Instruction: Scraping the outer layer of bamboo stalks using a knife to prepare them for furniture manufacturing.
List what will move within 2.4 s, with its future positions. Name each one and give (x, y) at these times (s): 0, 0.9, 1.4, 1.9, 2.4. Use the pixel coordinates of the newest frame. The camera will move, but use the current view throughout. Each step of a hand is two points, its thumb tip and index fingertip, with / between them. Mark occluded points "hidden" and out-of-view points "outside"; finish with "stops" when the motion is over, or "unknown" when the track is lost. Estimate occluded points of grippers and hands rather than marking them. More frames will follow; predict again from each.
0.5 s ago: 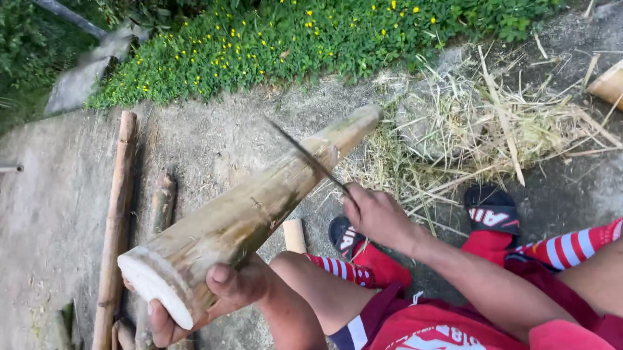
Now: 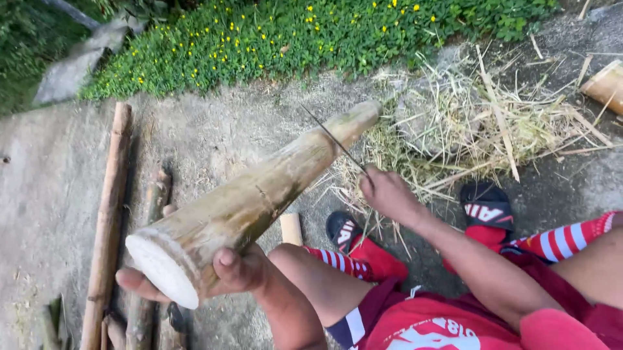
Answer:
scraped bamboo stalk: (251, 204) (257, 208) (250, 212) (245, 211) (232, 220)
long knife: (341, 147) (282, 185) (296, 163) (319, 156) (294, 177)
left hand: (217, 257)/(117, 291) (227, 246)/(151, 283) (225, 250)/(145, 290) (218, 257)/(141, 292) (213, 262)/(131, 296)
right hand: (358, 189)/(362, 189) (336, 221)/(336, 208) (338, 207)/(342, 201) (348, 195)/(351, 191) (346, 204)/(349, 203)

